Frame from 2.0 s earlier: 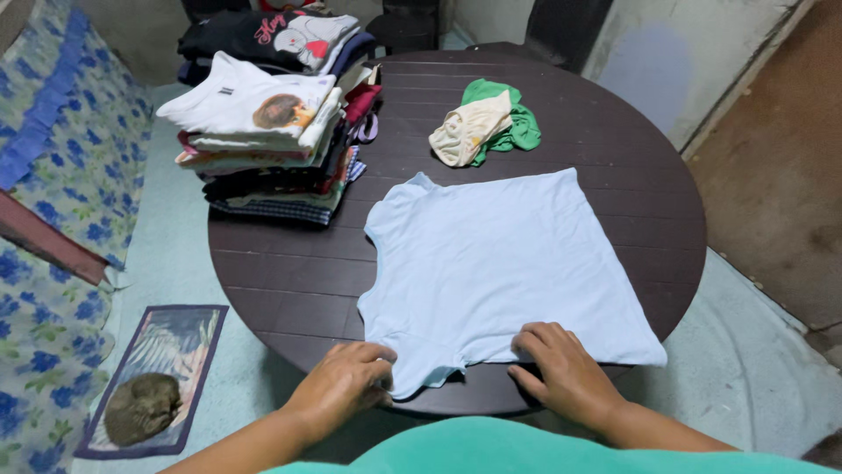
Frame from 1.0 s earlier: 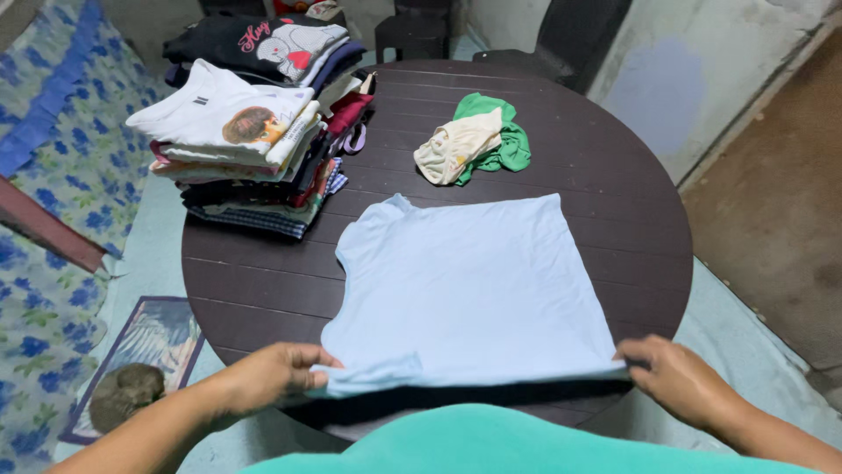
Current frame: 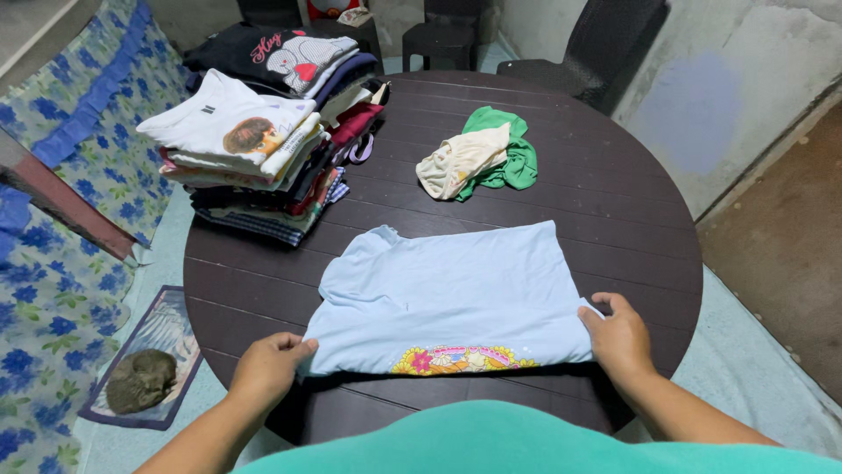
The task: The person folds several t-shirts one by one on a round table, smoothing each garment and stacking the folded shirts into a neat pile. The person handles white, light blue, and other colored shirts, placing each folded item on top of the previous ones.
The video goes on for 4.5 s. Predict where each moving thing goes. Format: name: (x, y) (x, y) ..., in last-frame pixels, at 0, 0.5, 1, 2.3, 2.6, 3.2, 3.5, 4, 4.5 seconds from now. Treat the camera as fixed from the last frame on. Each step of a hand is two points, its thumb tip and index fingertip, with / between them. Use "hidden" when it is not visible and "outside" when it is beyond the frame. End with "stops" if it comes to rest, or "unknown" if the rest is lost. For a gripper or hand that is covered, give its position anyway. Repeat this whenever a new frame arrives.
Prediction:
light blue t-shirt with cartoon print: (450, 303) (448, 310) (451, 318) (448, 311) (446, 312) (446, 318) (451, 323) (453, 311) (458, 330)
left hand: (314, 343)/(309, 353) (307, 361)/(297, 386) (358, 378)/(353, 364) (334, 286)/(320, 307) (346, 282)/(348, 291) (315, 276)/(312, 284) (351, 255)/(334, 258) (339, 257)/(340, 235) (326, 329)/(339, 317)
right hand: (580, 310)/(597, 299) (580, 336)/(598, 320) (571, 348)/(575, 334) (469, 319)/(457, 289) (420, 309)/(409, 280) (436, 294)/(430, 270) (527, 240)/(525, 221) (561, 254)/(567, 249) (579, 309)/(581, 307)

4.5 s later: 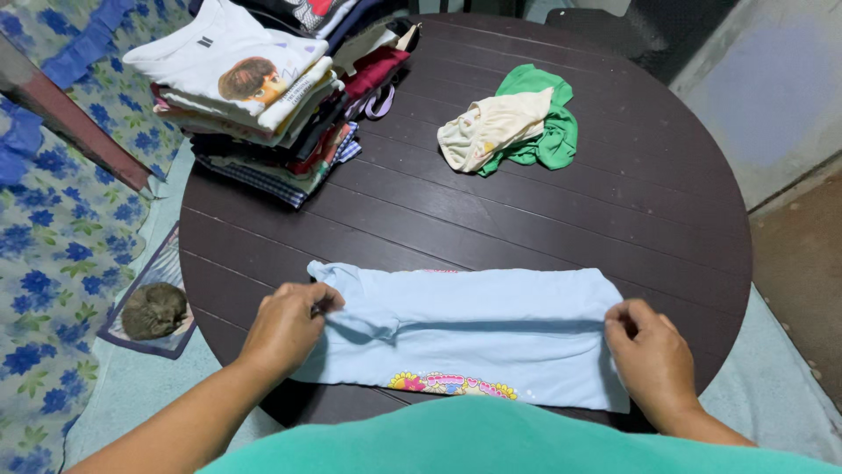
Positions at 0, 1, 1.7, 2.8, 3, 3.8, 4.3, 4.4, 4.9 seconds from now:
left hand: (316, 317)/(332, 304) (298, 261)/(292, 276) (358, 305)/(346, 310) (364, 302)/(353, 293) (355, 299)/(353, 289) (304, 300)/(302, 301) (323, 264)/(316, 280) (320, 261)/(314, 275) (319, 256)/(312, 273)
right hand: (608, 325)/(609, 321) (541, 303)/(545, 270) (380, 304)/(380, 303) (387, 278)/(388, 289) (387, 279)/(388, 290) (369, 309)/(372, 305) (329, 331)/(323, 320) (331, 338)/(322, 324) (380, 321)/(368, 297)

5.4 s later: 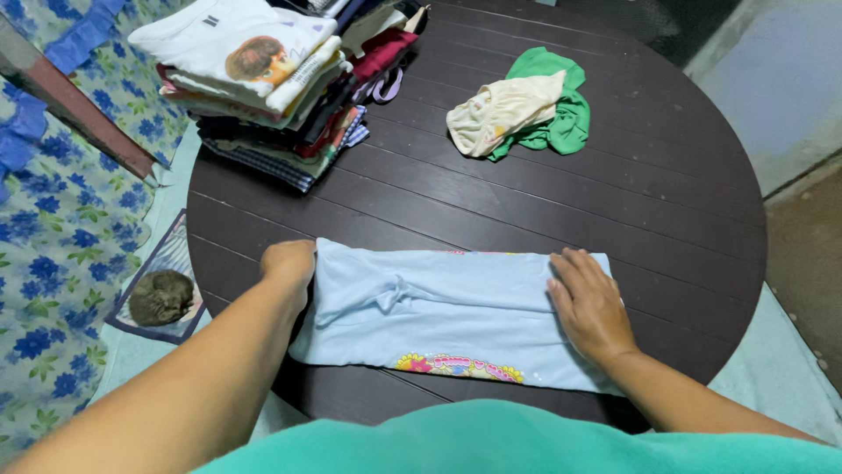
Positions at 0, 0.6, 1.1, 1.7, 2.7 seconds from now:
light blue t-shirt with cartoon print: (457, 316) (468, 314) (464, 315) (451, 318) (368, 299)
left hand: (315, 240)/(308, 242) (466, 315)/(467, 306) (522, 372)/(501, 312) (551, 276)/(561, 290) (310, 281)/(316, 248)
right hand: (553, 283)/(556, 258) (580, 332)/(576, 323) (612, 299)/(638, 296) (550, 303)/(560, 300) (464, 312)/(461, 314)

